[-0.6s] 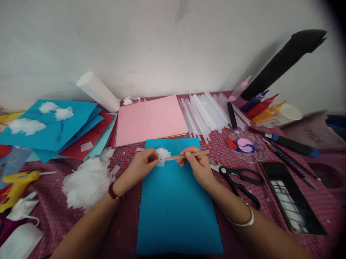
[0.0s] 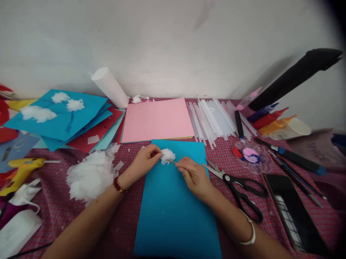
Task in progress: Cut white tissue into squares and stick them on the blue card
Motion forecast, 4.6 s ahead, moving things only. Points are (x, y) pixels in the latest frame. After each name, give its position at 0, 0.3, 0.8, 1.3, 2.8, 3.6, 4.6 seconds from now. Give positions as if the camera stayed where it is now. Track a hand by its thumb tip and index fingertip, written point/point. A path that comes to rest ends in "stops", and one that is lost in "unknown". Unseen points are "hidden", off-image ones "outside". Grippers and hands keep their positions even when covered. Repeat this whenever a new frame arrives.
wooden stick: (178, 165) (173, 167) (190, 160) (188, 160) (185, 163) (194, 156) (191, 159)
small white tissue square: hidden hidden (119, 165) (149, 170) (165, 162) hidden hidden
left hand: (160, 155)/(160, 156) (159, 157)/(162, 157) (116, 169)/(120, 171) (148, 170)/(147, 175) (161, 159)/(163, 159) (158, 198)/(160, 196) (71, 191)/(83, 183)
right hand: (179, 168)/(173, 170) (176, 177)/(169, 178) (189, 155)/(185, 160) (187, 157)/(182, 162) (183, 162)/(178, 165) (194, 153)/(189, 156) (189, 155)/(185, 159)

